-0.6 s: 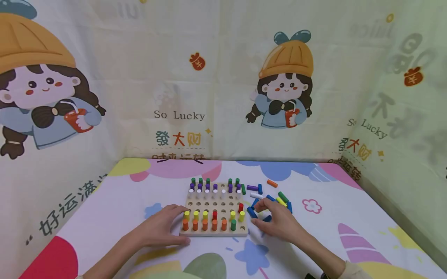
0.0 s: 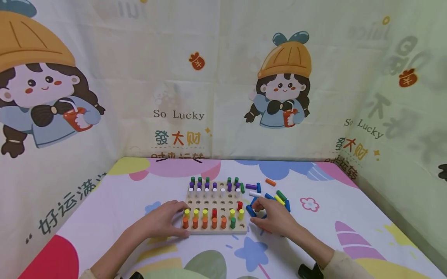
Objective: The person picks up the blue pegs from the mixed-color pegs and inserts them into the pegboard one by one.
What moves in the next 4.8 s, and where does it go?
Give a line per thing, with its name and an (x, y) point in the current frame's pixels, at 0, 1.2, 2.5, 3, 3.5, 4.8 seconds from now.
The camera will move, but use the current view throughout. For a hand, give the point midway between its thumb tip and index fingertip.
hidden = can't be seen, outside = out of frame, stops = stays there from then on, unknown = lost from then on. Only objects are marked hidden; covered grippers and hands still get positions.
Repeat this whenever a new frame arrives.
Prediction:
blue peg: (251, 212) (251, 212) (245, 197) (234, 194) (223, 194) (202, 199)
right hand: (252, 218) (252, 219) (248, 203) (235, 200) (225, 199) (203, 204)

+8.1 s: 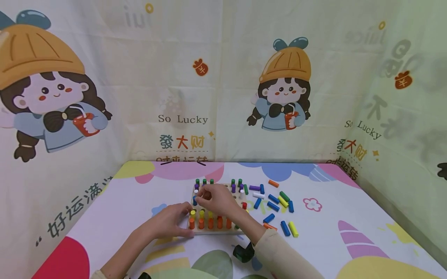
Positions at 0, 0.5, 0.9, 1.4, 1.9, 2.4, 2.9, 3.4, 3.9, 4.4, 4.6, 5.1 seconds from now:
right hand: (195, 202) (197, 205) (202, 207) (213, 205) (226, 203) (234, 206) (243, 208) (254, 211) (267, 213) (276, 212) stops

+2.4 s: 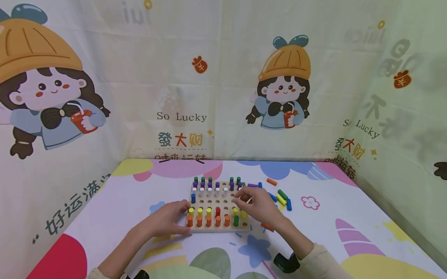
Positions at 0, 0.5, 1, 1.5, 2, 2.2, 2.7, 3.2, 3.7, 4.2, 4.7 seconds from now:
right hand: (233, 204) (242, 207) (252, 209) (265, 211) (274, 210) (276, 211) (276, 210) (274, 210) (272, 210) (273, 209) (275, 206)

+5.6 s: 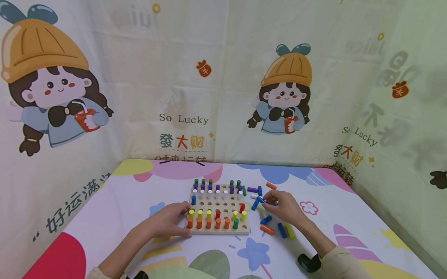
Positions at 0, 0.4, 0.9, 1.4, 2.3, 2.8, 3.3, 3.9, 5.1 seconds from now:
blue peg: (262, 200) (256, 198) (248, 197) (241, 195) (228, 195) (220, 197) (214, 198) (207, 200) (205, 203)
right hand: (264, 206) (258, 203) (250, 201) (242, 200) (228, 200) (221, 202) (214, 203) (207, 204) (205, 207)

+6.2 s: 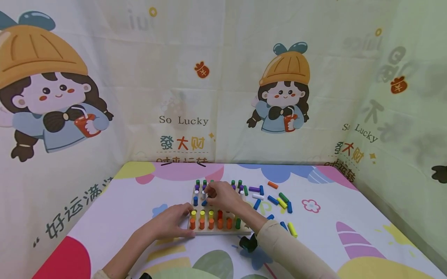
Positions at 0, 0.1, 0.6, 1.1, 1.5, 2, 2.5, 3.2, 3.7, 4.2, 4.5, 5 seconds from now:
right hand: (204, 199) (203, 199) (201, 200) (203, 202) (208, 204) (216, 210) (224, 212) (237, 213) (246, 213) (258, 214) (264, 215) (267, 219)

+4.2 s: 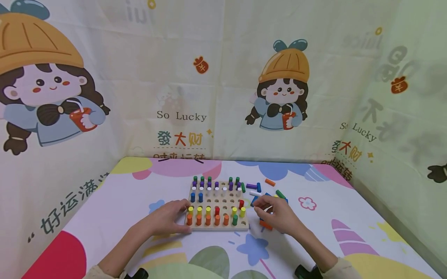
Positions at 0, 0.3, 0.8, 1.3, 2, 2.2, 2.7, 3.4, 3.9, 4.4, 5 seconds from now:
blue peg: (266, 216) (266, 216) (266, 216) (265, 216) (264, 216) (264, 216) (264, 213) (262, 209) (259, 207) (256, 203) (248, 201)
right hand: (254, 211) (261, 212) (264, 217) (265, 218) (265, 219) (265, 219) (265, 216) (262, 211) (259, 210) (255, 205) (247, 203)

